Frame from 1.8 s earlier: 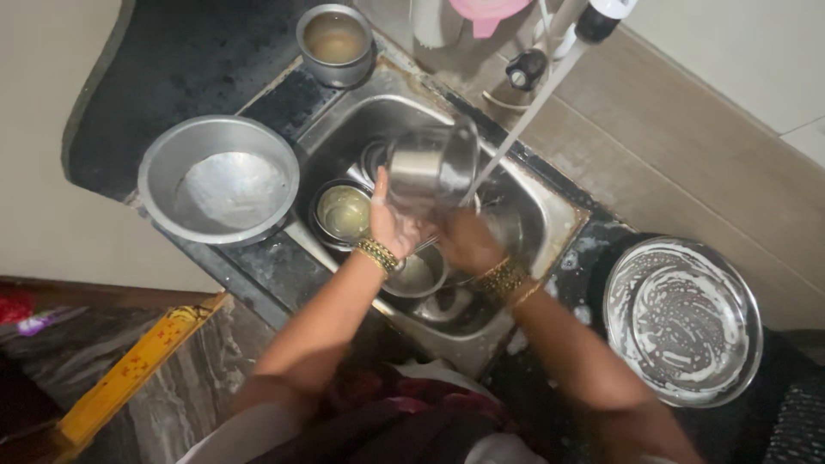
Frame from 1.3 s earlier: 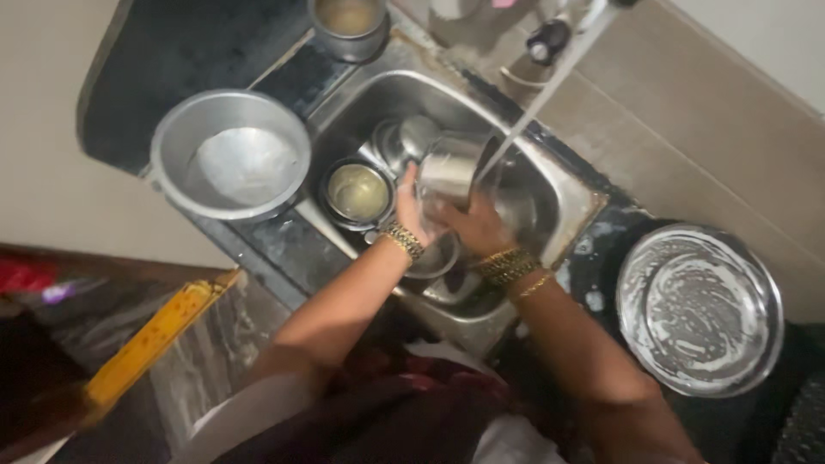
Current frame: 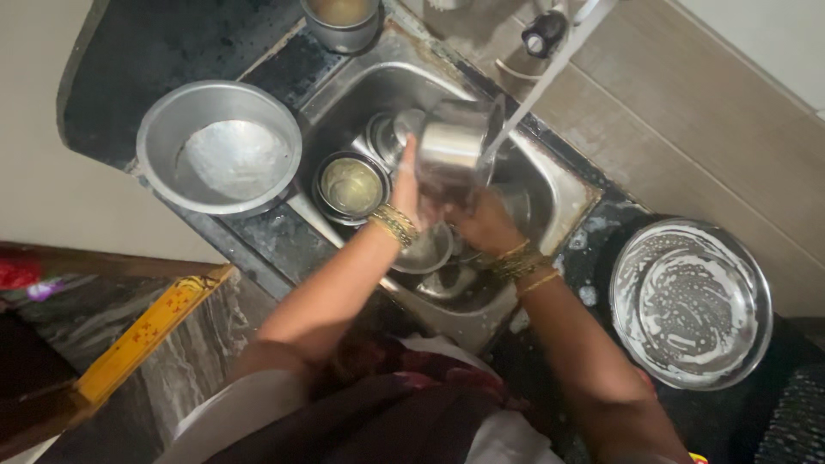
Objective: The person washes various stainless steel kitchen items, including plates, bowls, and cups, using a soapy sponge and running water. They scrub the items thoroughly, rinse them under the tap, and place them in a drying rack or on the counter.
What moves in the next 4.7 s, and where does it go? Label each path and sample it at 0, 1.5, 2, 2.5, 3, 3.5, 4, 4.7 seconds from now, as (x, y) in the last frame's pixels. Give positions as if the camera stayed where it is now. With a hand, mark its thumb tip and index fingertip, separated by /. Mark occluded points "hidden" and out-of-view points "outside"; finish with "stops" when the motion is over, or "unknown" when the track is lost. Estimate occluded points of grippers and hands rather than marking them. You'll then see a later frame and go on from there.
steel pot with flared rim: (459, 152) (471, 164) (456, 161) (374, 127) (435, 213) (552, 310) (563, 314) (560, 320)
pale soapy sponge: hidden hidden hidden hidden hidden (639, 344) (656, 370) (663, 372)
left hand: (407, 136)/(453, 155) (448, 109)/(468, 136) (411, 115)/(425, 126) (319, 127)/(353, 112) (403, 171)/(419, 180) (544, 305)/(557, 296) (562, 302)/(564, 298) (571, 312)/(578, 304)
right hand: (444, 207)/(454, 177) (436, 189)/(456, 139) (513, 40)/(533, 54) (550, 37)/(530, 49) (613, 286)/(610, 272) (642, 353)/(648, 337) (679, 366)/(669, 370) (689, 345)/(667, 346)

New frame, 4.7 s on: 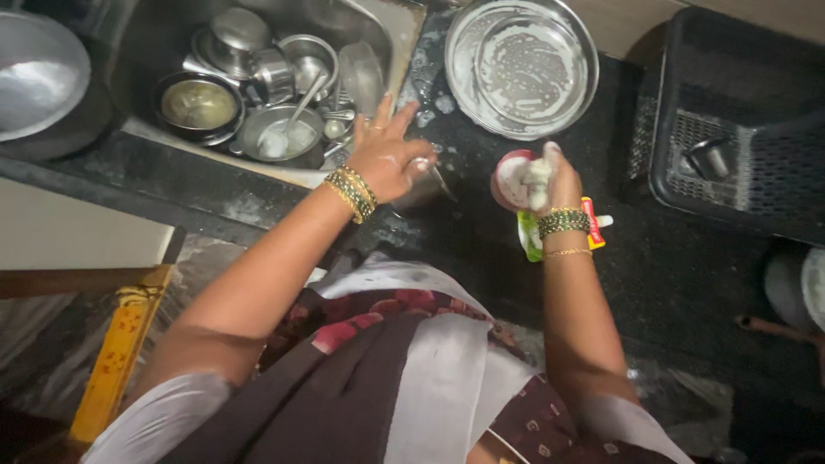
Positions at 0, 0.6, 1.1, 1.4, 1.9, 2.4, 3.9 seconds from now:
steel pot with flared rim: (419, 180) (401, 171) (420, 169) (432, 154) (433, 157) (429, 164) (427, 162)
pale soapy sponge: (538, 180) (429, 126) (425, 177) hidden hidden hidden (518, 100)
left hand: (423, 167)/(430, 156) (420, 129)/(420, 111) (432, 139)/(432, 109) (440, 151)/(453, 117) (438, 141)/(445, 120) (435, 141)/(438, 121) (429, 153)/(421, 147)
right hand: (549, 146)/(532, 156) (422, 172)/(421, 154) (392, 205)/(398, 194) (384, 191)/(378, 173) (390, 207)/(386, 185) (382, 207)/(383, 180) (525, 93)/(522, 75)

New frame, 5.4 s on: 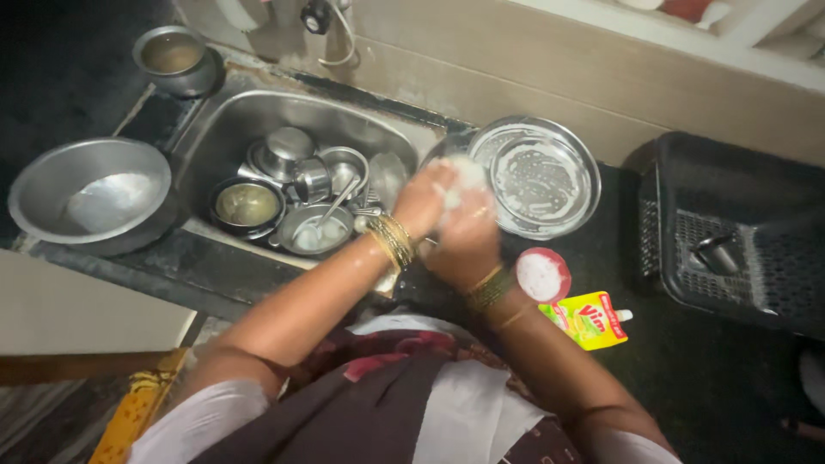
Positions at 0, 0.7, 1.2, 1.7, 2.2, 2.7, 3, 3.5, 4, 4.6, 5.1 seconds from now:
steel pot with flared rim: (449, 174) (494, 205) (516, 174) (541, 156) stops
steel pot with flared rim: (317, 231) (317, 231) (317, 231) (317, 231) (323, 216) (268, 183) (381, 223) (436, 262) (453, 238) stops
pale soapy sponge: (462, 180) (523, 232) (555, 259) (558, 277) (550, 273) (549, 268) (534, 261) (447, 273) hidden hidden hidden
left hand: (449, 157)/(454, 164) (502, 244)/(510, 216) (510, 205)/(514, 200) (362, 223)/(349, 215) (290, 203)/(293, 201) (216, 191)/(230, 189) (355, 214)/(361, 207) (444, 240)/(442, 213) (466, 211)/(471, 200) (464, 212)/(469, 203) (460, 206)/(465, 196)
right hand: (422, 235)/(449, 193) (550, 188)/(523, 182) (558, 245)/(549, 236) (561, 255)/(549, 251) (555, 254)/(542, 249) (550, 258)/(541, 247) (543, 237)/(530, 236) (467, 240)/(434, 252) (440, 266)/(437, 257) (421, 240)/(418, 228) (425, 239)/(421, 224)

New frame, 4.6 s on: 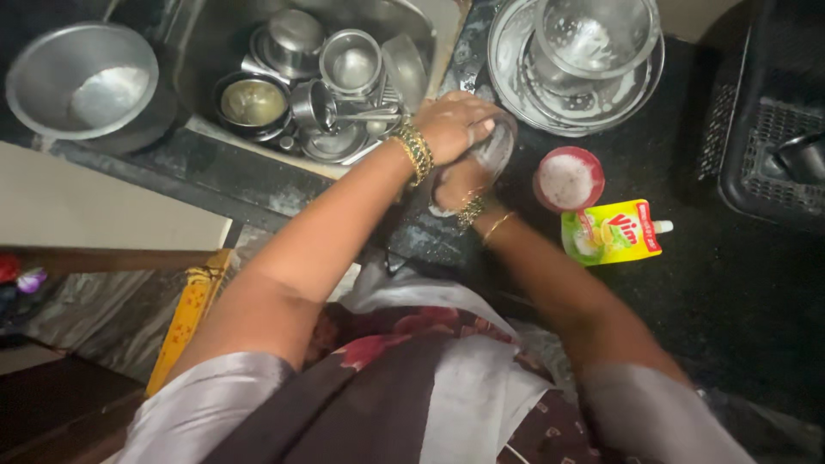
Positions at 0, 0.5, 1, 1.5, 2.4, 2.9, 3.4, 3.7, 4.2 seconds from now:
steel pot with flared rim: (474, 155) (476, 160) (486, 155) (475, 165) (483, 149) (515, 141) (495, 157) (493, 143) (485, 145)
pale soapy sponge: hidden hidden hidden hidden (488, 147) (479, 160) (469, 172) hidden hidden
left hand: (489, 127)/(497, 114) (485, 120)/(493, 104) (498, 123)/(504, 108) (503, 127)/(509, 114) (485, 125)/(498, 96) (501, 109)/(507, 87) (487, 116)/(490, 93) (482, 121)/(488, 92) (465, 122)/(473, 96)
right hand: (439, 158)/(436, 143) (441, 159)/(436, 140) (442, 160)/(440, 146) (460, 155)/(466, 141) (477, 162)/(469, 149) (452, 191)/(458, 178) (449, 204)/(449, 185) (429, 177)/(434, 158) (445, 199)/(441, 178)

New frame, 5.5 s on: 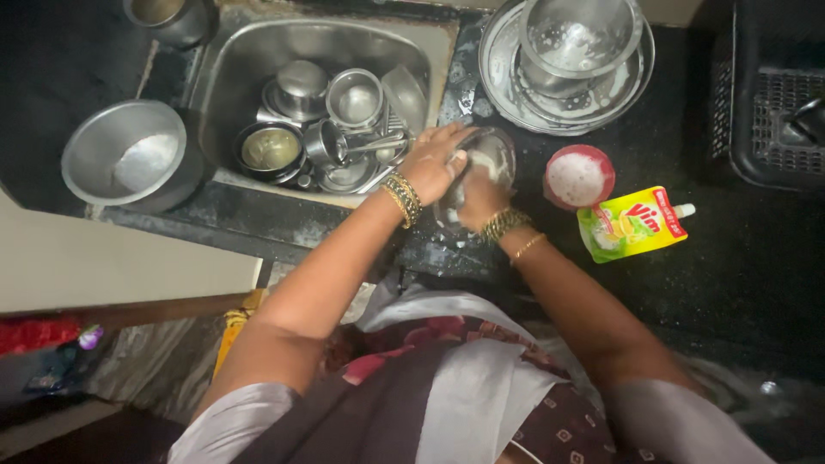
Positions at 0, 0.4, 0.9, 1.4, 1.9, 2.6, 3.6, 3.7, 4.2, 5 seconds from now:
steel pot with flared rim: (472, 178) (483, 177) (455, 216) (426, 147) (366, 160) (366, 154) (351, 108) (351, 106) (364, 115) (513, 48)
pale soapy sponge: (482, 165) (503, 152) (537, 131) (429, 115) (408, 101) (378, 118) (414, 90) (385, 108) (383, 117) (609, 60)
left hand: (462, 155)/(473, 124) (480, 161)/(485, 128) (465, 208)/(456, 190) (405, 85)/(438, 112) (390, 117)/(420, 128) (356, 102)/(395, 106) (291, 108)/(330, 90) (290, 105)/(327, 88) (302, 105)/(335, 95) (351, 140)/(363, 140)
right hand: (446, 201)/(445, 183) (450, 200)/(446, 177) (571, 119)/(544, 109) (432, 190)/(436, 134) (388, 180)/(394, 104) (356, 198)/(368, 132) (409, 132)/(402, 76) (378, 168)/(362, 117) (380, 183)/(373, 118) (562, 85)/(577, 72)

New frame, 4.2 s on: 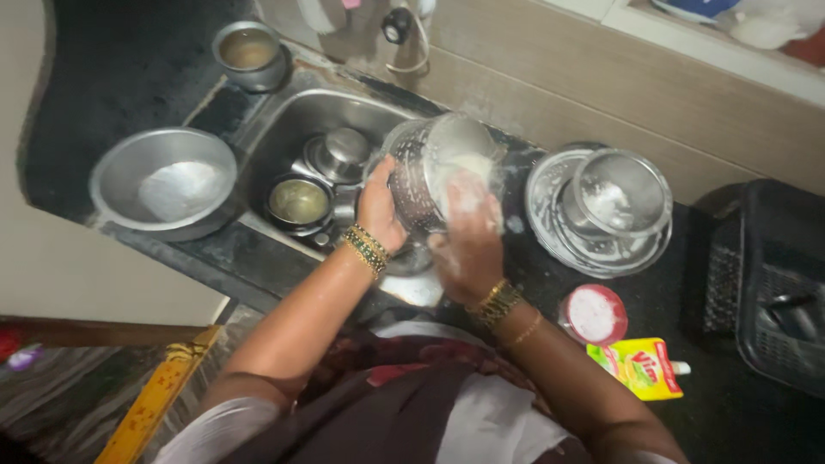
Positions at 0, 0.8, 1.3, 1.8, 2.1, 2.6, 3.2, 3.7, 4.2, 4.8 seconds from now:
steel pot with flared rim: (441, 174) (571, 158) (606, 166) (625, 169) stops
small rimmed steel bowl: (386, 167) (386, 167) (386, 167) (386, 167) (378, 172) (384, 193) (306, 184) (447, 285) (470, 275) (479, 255)
pale soapy sponge: (464, 178) (630, 185) (627, 192) (587, 278) (574, 316) (580, 326) (595, 306) (582, 296) hidden hidden
left hand: (389, 155)/(416, 155) (405, 193)/(413, 196) (323, 210)/(329, 216) (373, 214)/(367, 216) (398, 199)/(389, 187) (384, 203)/(383, 202) (269, 182)/(286, 176) (447, 278)/(452, 277) (480, 269)/(482, 241) (484, 242)/(489, 225)
right hand: (443, 228)/(458, 176) (592, 194)/(605, 188) (605, 211)/(629, 200) (597, 269)/(607, 278) (566, 323)/(575, 305) (568, 348)/(564, 341) (611, 292)/(600, 294) (599, 278)/(584, 276) (472, 291)/(471, 275) (451, 290)/(454, 281)

